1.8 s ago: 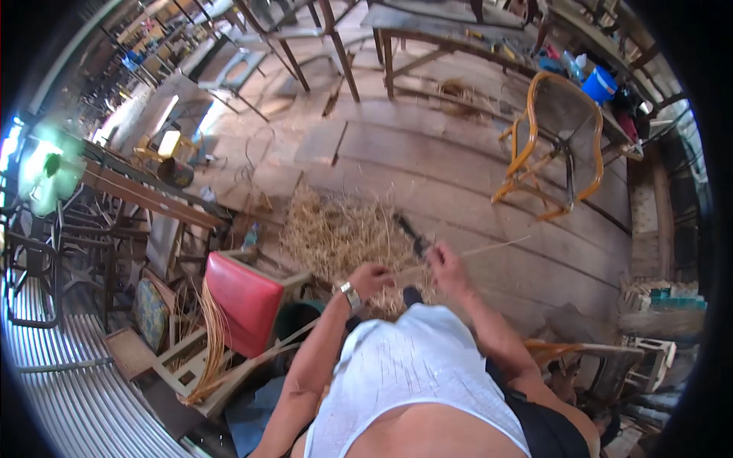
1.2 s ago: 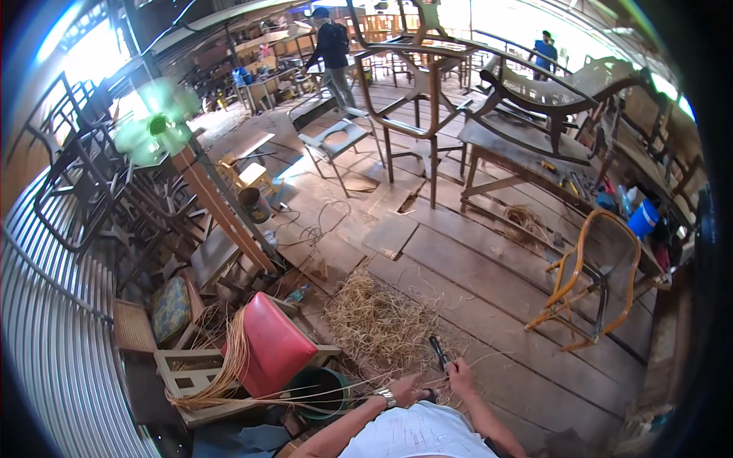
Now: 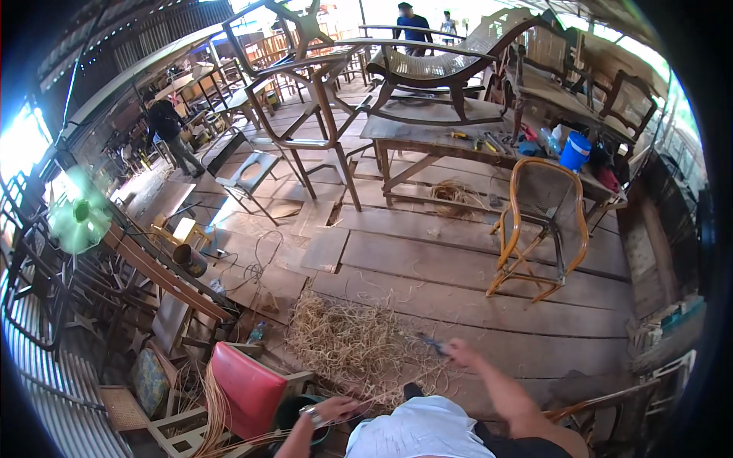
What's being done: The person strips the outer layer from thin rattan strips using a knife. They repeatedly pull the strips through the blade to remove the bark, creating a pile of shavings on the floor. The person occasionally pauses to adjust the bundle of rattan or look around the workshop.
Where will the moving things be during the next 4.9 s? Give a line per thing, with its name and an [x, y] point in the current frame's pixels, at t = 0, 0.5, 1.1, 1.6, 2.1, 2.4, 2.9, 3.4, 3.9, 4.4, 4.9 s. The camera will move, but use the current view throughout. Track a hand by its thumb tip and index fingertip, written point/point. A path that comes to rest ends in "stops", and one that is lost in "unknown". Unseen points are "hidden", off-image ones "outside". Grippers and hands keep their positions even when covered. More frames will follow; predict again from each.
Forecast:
black-handled knife: [435, 346] [456, 318] [515, 290] [377, 356] [413, 338] [438, 368] [397, 368] [376, 382] [411, 344] [385, 352] [458, 298]
long thin rattan strip: [401, 386] [422, 366] [372, 397] [374, 384] [362, 382] [395, 365] [396, 390] [389, 385] [384, 381] [388, 375] [377, 389]
left hand: [356, 404]/[355, 413] [381, 389]/[377, 393] [294, 424]/[291, 427] [363, 392]/[362, 392] [323, 390]/[324, 393] [359, 360]/[364, 362] [396, 395]/[395, 398] [384, 396]/[383, 400] [353, 410]/[346, 416] [370, 384]/[374, 380] [295, 447]/[294, 449]
right hand: [443, 349]/[445, 352] [464, 325]/[465, 327] [514, 294]/[517, 297] [392, 357]/[398, 360] [428, 342]/[435, 346] [450, 364]/[454, 364] [411, 374]/[415, 377] [386, 386]/[392, 393] [418, 339]/[422, 349] [397, 353]/[402, 362] [464, 298]/[466, 306]

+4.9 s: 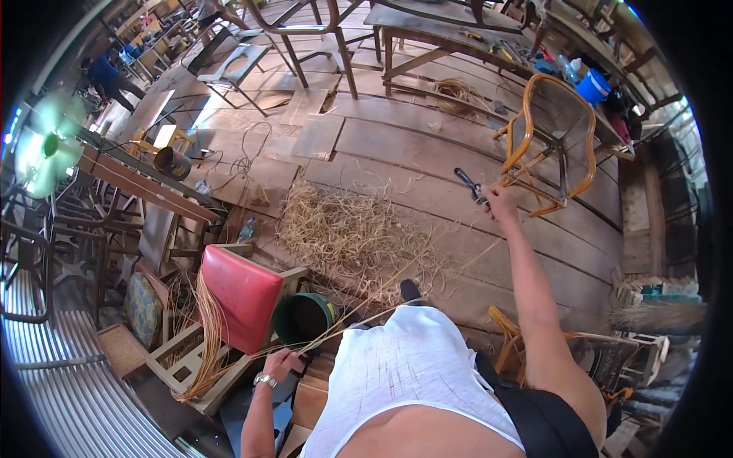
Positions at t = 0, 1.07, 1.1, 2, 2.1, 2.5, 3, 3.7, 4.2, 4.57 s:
black-handled knife: [473, 189] [391, 225] [387, 233] [498, 192] [450, 215] [413, 251] [494, 212] [458, 221] [411, 247] [478, 231]
long thin rattan strip: [386, 283] [389, 267] [389, 266] [352, 290] [344, 293] [373, 288] [321, 309] [352, 292] [373, 280] [371, 295]
left hand: [297, 354]/[296, 357] [347, 313]/[337, 308] [358, 300]/[348, 296] [272, 376]/[271, 379] [307, 349]/[303, 349] [335, 308]/[331, 314] [303, 329]/[302, 329] [316, 314]/[314, 317] [335, 297]/[333, 303] [295, 315]/[294, 317]
right hand: [480, 190]/[480, 199] [414, 225]/[416, 232] [402, 233]/[404, 240] [507, 189]/[509, 199] [461, 215]/[462, 222] [425, 245]/[429, 251] [505, 213]/[505, 217] [466, 221]/[470, 228] [428, 244]/[431, 251] [488, 230]/[492, 235]

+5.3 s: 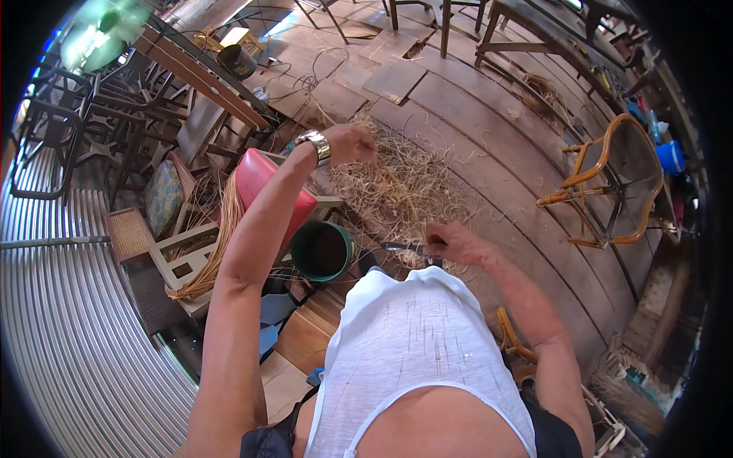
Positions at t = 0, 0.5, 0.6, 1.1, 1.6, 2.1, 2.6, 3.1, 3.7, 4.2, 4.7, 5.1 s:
black-handled knife: [409, 247] [414, 220] [415, 219] [426, 215] [403, 231] [430, 215] [424, 207] [508, 205] [378, 241] [513, 170] hidden hidden
long thin rattan strip: [401, 197] [422, 233] [420, 242] [419, 244] [416, 240] [418, 244] [414, 238] [436, 228] [400, 250] [370, 285] [299, 400] outside
left hand: [372, 159]/[370, 155] [409, 238]/[407, 239] [420, 248]/[422, 250] [408, 260]/[406, 268] [412, 251]/[409, 257] [395, 260]/[388, 267] [382, 249]/[378, 244] [387, 256]/[378, 265] [397, 260]/[395, 261] [259, 351]/[261, 351] outside outside
right hand: [428, 249]/[429, 243] [430, 223]/[433, 234] [429, 221]/[433, 233] [436, 222]/[437, 235] [417, 235]/[421, 245] [442, 214]/[444, 224] [439, 210]/[442, 222] [516, 210]/[513, 218] [397, 239]/[403, 244] [520, 166]/[524, 173] [510, 199]/[514, 198] [438, 247]/[446, 249]

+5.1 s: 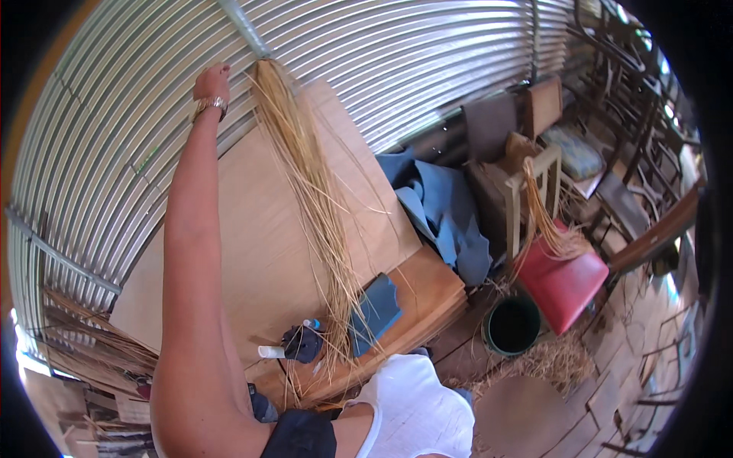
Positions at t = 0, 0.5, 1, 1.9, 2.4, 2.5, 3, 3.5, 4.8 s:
black-handled knife: hidden hidden hidden [447, 426] outside outside [478, 456] [474, 455] outside
long thin rattan strip: [283, 155] [262, 129] hidden hidden hidden hidden hidden hidden hidden
left hand: [227, 71]/[226, 67] [240, 53]/[237, 52] [319, 146]/[322, 137] [440, 425]/[463, 417] outside [443, 457]/outside outside outside outside
right hand: [497, 442]/[492, 447] [491, 431]/[485, 437] [477, 457]/outside [451, 432]/[448, 435] outside/[436, 456] outside/[439, 457] outside/[460, 455] outside outside

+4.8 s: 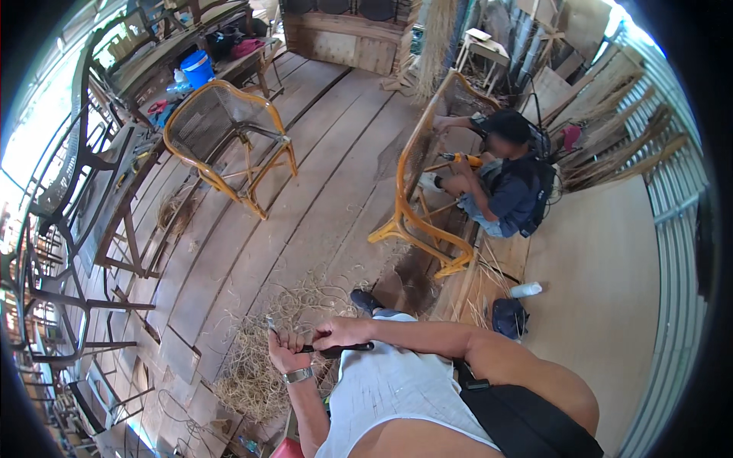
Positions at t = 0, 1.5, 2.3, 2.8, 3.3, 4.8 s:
black-handled knife: [336, 348] [342, 354] [335, 361] [335, 358] [339, 367] [360, 344]
small metal piece: [271, 323] [304, 323] [293, 338] [297, 339] [300, 351] [312, 352]
left hand: [268, 328]/[279, 339] [299, 328]/[307, 343] [288, 342]/[297, 355] [291, 343]/[300, 354] [296, 356]/[304, 366] [305, 358]/[312, 358]
right hand: [317, 346]/[317, 346] [345, 352]/[347, 348] [347, 370]/[355, 365] [345, 366]/[350, 352] [359, 381]/[355, 359] [365, 353]/[375, 347]

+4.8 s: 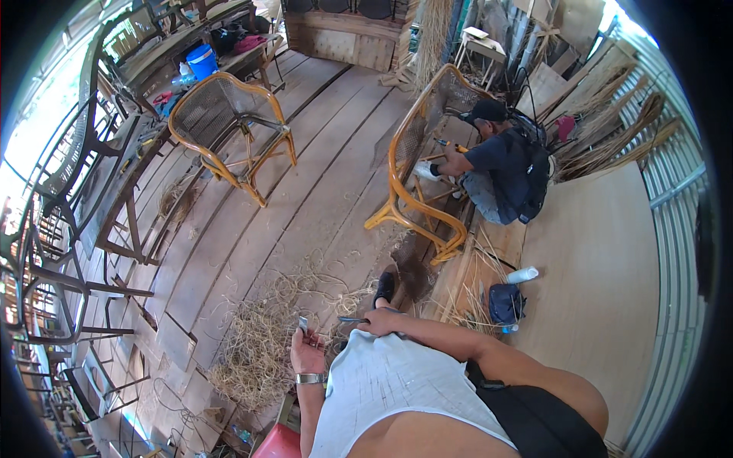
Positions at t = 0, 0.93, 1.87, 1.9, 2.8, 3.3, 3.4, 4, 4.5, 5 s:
black-handled knife: [353, 319] [377, 314] [377, 317] [377, 317] [374, 316] [321, 300] [316, 309] [295, 340] [276, 374] [299, 330]
small metal piece: [304, 324] [302, 330] [301, 336] [301, 336] [300, 338] [290, 354] [286, 364] [302, 382] [285, 360] hidden
left hand: [296, 330]/[304, 330] [295, 336]/[302, 337] [295, 342]/[302, 343] [295, 342]/[302, 343] [293, 344]/[300, 344] [286, 361]/[290, 361] [284, 372]/[288, 370] [304, 390]/[306, 386] [283, 363]/[290, 364] [303, 340]/[289, 339]
right hand: [358, 328]/[368, 324] [383, 327]/[391, 309] [383, 328]/[391, 310] [384, 328]/[391, 310] [378, 327]/[389, 313] [331, 304]/[336, 306] [324, 303]/[332, 307] [302, 336]/[305, 325] [274, 357]/[283, 353] [289, 340]/[297, 336]

